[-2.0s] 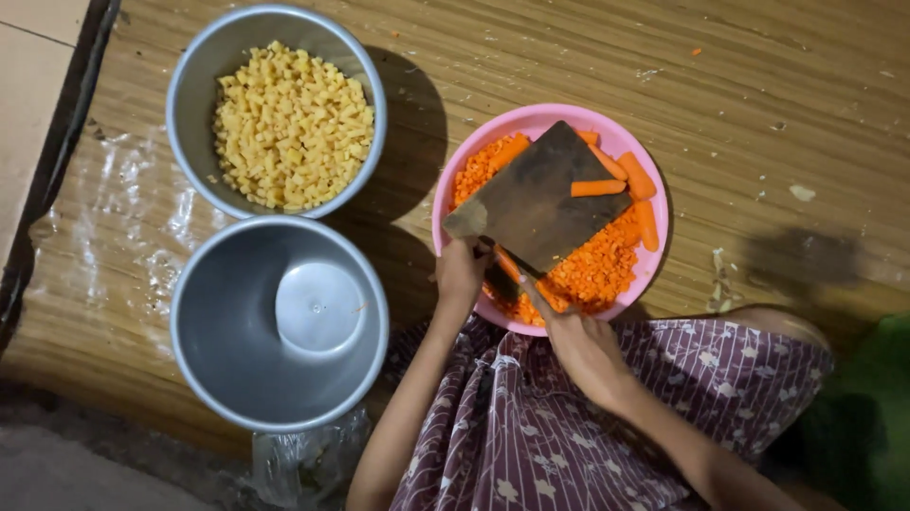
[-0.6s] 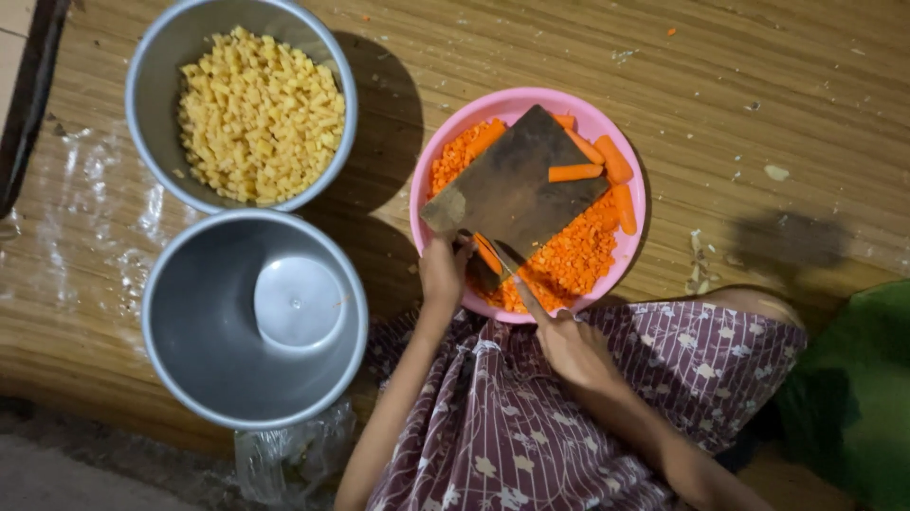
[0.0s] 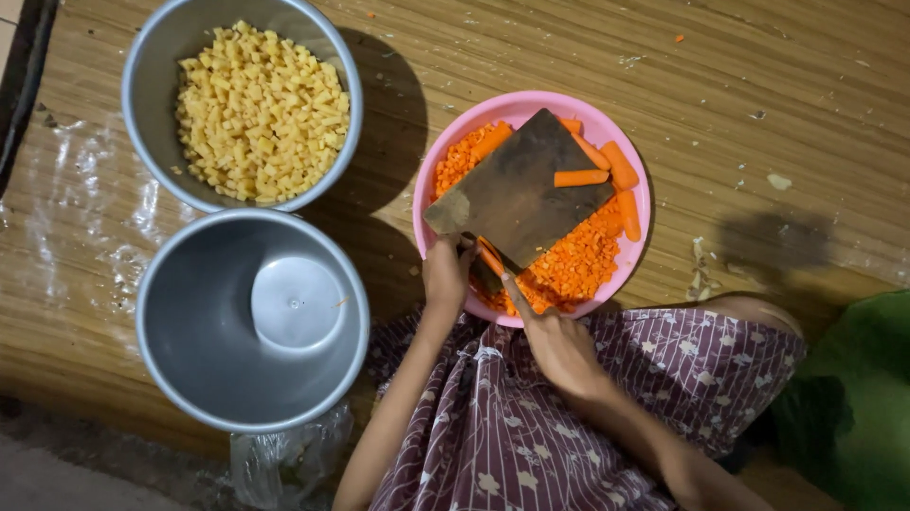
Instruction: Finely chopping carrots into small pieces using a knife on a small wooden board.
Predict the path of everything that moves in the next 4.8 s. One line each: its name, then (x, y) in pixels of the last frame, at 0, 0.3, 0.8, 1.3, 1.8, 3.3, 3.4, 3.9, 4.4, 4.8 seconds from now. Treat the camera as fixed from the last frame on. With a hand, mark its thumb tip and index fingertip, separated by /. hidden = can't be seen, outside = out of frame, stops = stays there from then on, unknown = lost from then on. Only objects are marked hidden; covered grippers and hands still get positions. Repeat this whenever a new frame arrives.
small kitchen knife: (508, 274) (505, 274) (514, 289) (521, 294) (537, 297) (511, 271) (512, 277) (516, 274) (506, 268) (503, 267)
left hand: (478, 250)/(474, 247) (475, 250)/(472, 246) (475, 252)/(472, 247) (465, 258)/(465, 246) (474, 267)/(479, 255) (488, 280)/(481, 276) stops
right hand: (528, 324)/(505, 283) (527, 321)/(502, 280) (554, 359)/(523, 305) (543, 358)/(539, 303) (555, 331)/(561, 329) (531, 320)/(512, 283) (534, 324)/(513, 293) (540, 326)/(519, 286) (529, 320)/(508, 279) (521, 315)/(502, 279)

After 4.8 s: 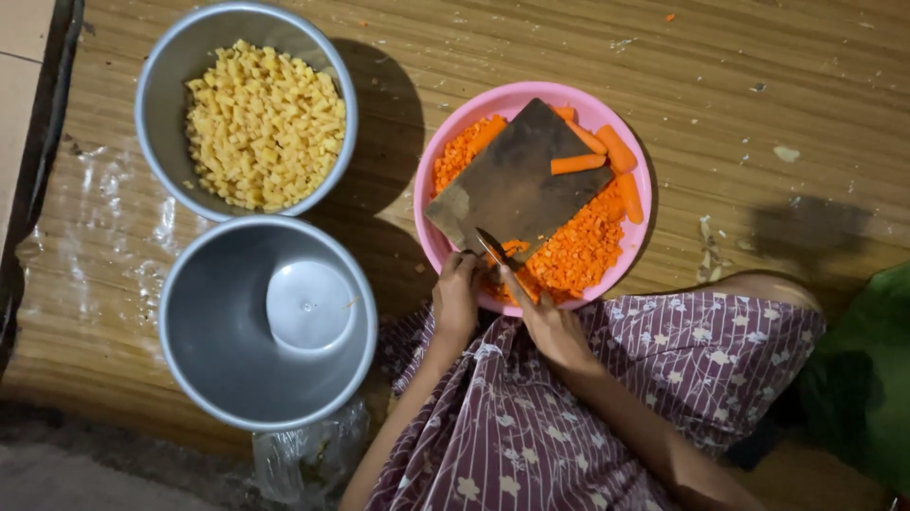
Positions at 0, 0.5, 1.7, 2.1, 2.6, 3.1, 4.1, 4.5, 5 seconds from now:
small kitchen knife: (502, 263) (493, 271) (606, 286) (606, 287) (606, 288) (548, 277) (522, 284) (541, 293) (539, 283)
peeled carrot piece: (577, 165) (577, 165) (577, 165) (577, 165) (581, 184) (504, 263) (519, 271) stops
left hand: (482, 274)/(484, 271) (479, 275)/(478, 271) (497, 193)/(506, 165) (469, 167)/(477, 150) (573, 198)/(583, 175) (506, 269)/(509, 246) (532, 286)/(507, 255) (530, 283)/(509, 258) (524, 278)/(509, 264)
right hand: (524, 310)/(501, 275) (519, 312)/(498, 278) (624, 337)/(617, 312) (620, 333)/(616, 307) (619, 332)/(618, 307) (566, 316)/(568, 296) (543, 328)/(540, 301) (566, 344)/(568, 303) (565, 330)/(562, 314)

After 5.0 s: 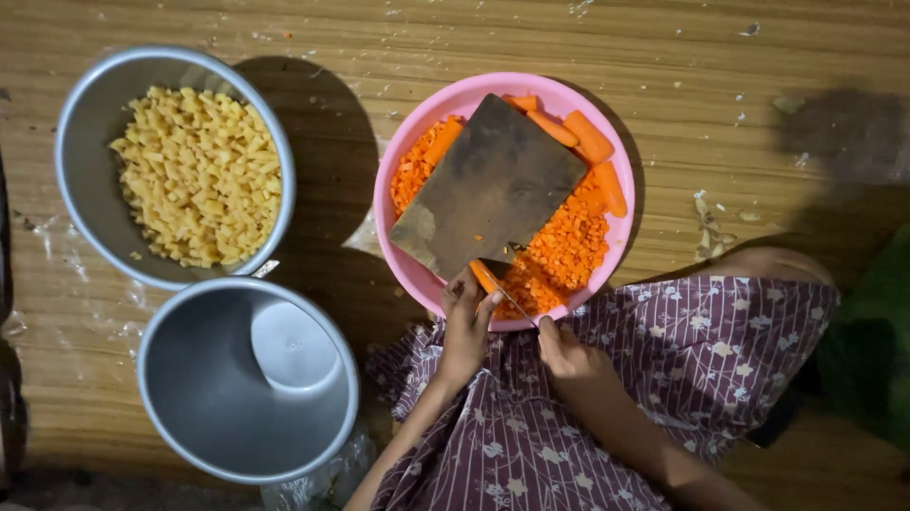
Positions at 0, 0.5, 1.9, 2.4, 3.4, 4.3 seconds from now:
small kitchen knife: (513, 301) (492, 288) (495, 287) (501, 291) (472, 252) (494, 284)
peeled carrot piece: (486, 280) (479, 273) (471, 272) stops
left hand: (497, 294)/(482, 276) (488, 289)/(472, 258) (476, 287)/(459, 261) (476, 288)/(459, 259) (473, 285)/(457, 262) (469, 285)/(452, 265)
right hand: (544, 351)/(541, 331) (514, 308)/(509, 329) (524, 334)/(527, 317) (533, 327)/(530, 309) (508, 302)/(506, 287) (526, 323)/(526, 303)

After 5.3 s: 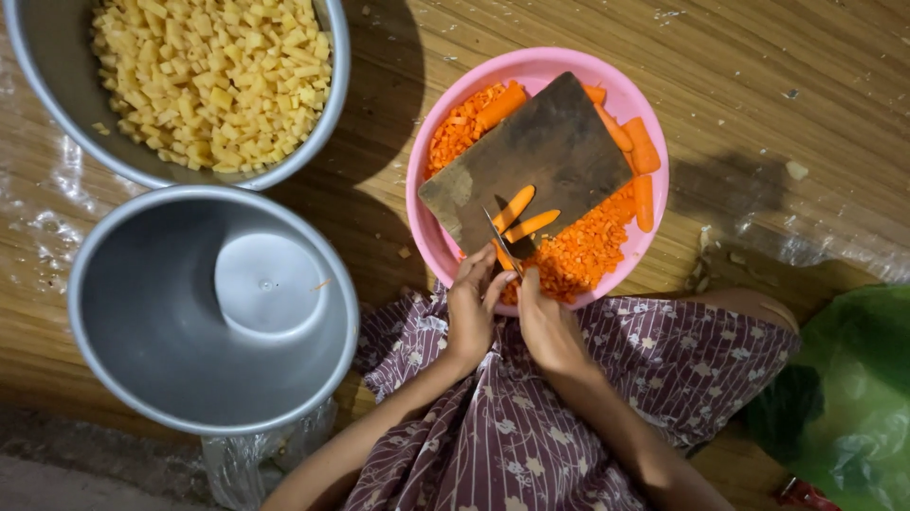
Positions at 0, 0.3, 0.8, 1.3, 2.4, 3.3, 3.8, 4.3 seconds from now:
small kitchen knife: (506, 248) (507, 246) (502, 231) (511, 240) (525, 279) (510, 272) (510, 271) (498, 265)
peeled carrot piece: (503, 257) (504, 256) (500, 251) (479, 253) (505, 252) (489, 256) (485, 255) (479, 252)
left hand: (513, 274)/(496, 248) (514, 272)/(495, 251) (509, 270)/(494, 253) (467, 266)/(466, 250) (477, 241)/(484, 230) (467, 242)/(466, 237) (466, 244)/(458, 242) (460, 238)/(452, 234)
right hand: (514, 297)/(521, 278) (513, 289)/(524, 275) (520, 281)/(528, 268) (523, 277)/(535, 262) (551, 340)/(548, 296) (545, 329)/(524, 278) (565, 334)/(525, 274) (532, 329)/(501, 283)

